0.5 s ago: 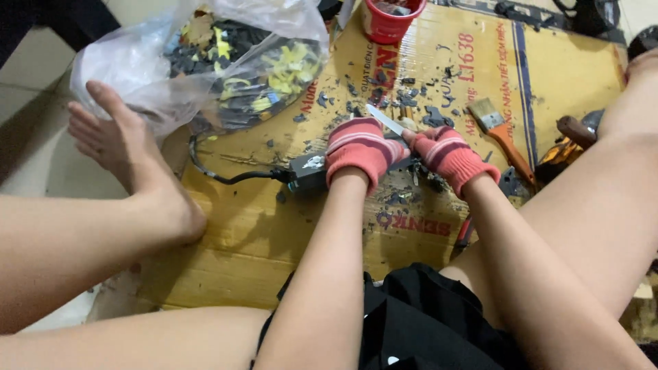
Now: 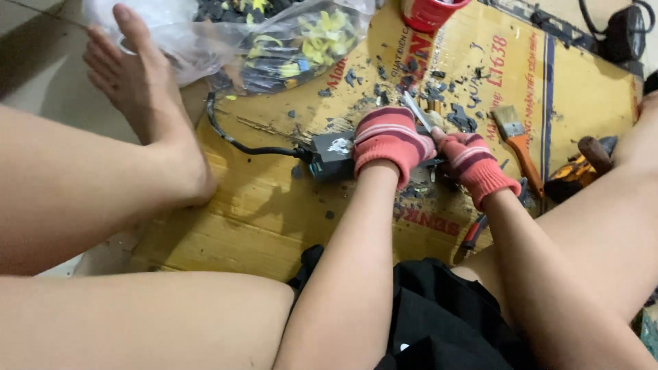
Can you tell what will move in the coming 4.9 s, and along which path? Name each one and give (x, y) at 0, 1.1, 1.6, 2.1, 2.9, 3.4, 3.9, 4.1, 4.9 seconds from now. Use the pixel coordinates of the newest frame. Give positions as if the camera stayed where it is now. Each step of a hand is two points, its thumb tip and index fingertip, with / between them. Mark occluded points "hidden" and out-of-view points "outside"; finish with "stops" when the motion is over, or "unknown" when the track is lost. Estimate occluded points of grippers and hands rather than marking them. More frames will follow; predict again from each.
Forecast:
gray electrical device with black cord: (355, 153) (363, 151) (357, 153) (360, 160) (357, 152) (361, 146) (374, 139) stops
small steel knife: (424, 120) (433, 118) (428, 117) (449, 116) (440, 130) (438, 121) (439, 111) stops
left hand: (419, 128)/(382, 117) (422, 112)/(377, 101) (418, 123)/(374, 107) (419, 125)/(374, 100) (411, 129)/(368, 102) (417, 131)/(371, 108) (432, 119)/(378, 104) (438, 115)/(381, 101) (440, 122)/(393, 106)
right hand: (440, 148)/(429, 151) (446, 137)/(439, 141) (448, 139)/(439, 144) (455, 132)/(451, 143) (455, 138)/(459, 143) (455, 130)/(450, 145) (449, 122)/(448, 136) (443, 119)/(444, 133) (449, 124)/(441, 143)

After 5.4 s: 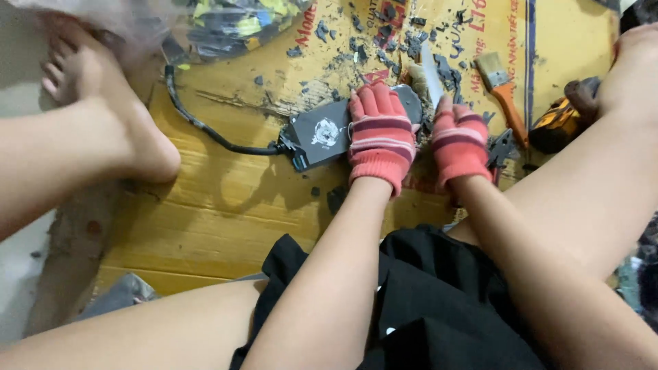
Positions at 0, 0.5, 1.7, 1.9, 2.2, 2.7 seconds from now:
gray electrical device with black cord: (345, 127) (359, 129) (350, 100) (357, 96) (358, 107) (353, 114)
small steel knife: (435, 87) (438, 83) (438, 78) (440, 68) (440, 81) (431, 83)
left hand: (411, 128)/(385, 97) (414, 141)/(387, 92) (398, 99)/(377, 38) (388, 101)/(369, 47) (387, 117)/(373, 76) (385, 121)/(373, 92)
right hand: (437, 98)/(439, 110) (444, 93)/(440, 97) (443, 89)/(434, 99) (448, 84)/(442, 87) (446, 91)/(437, 97) (433, 92)/(427, 109)

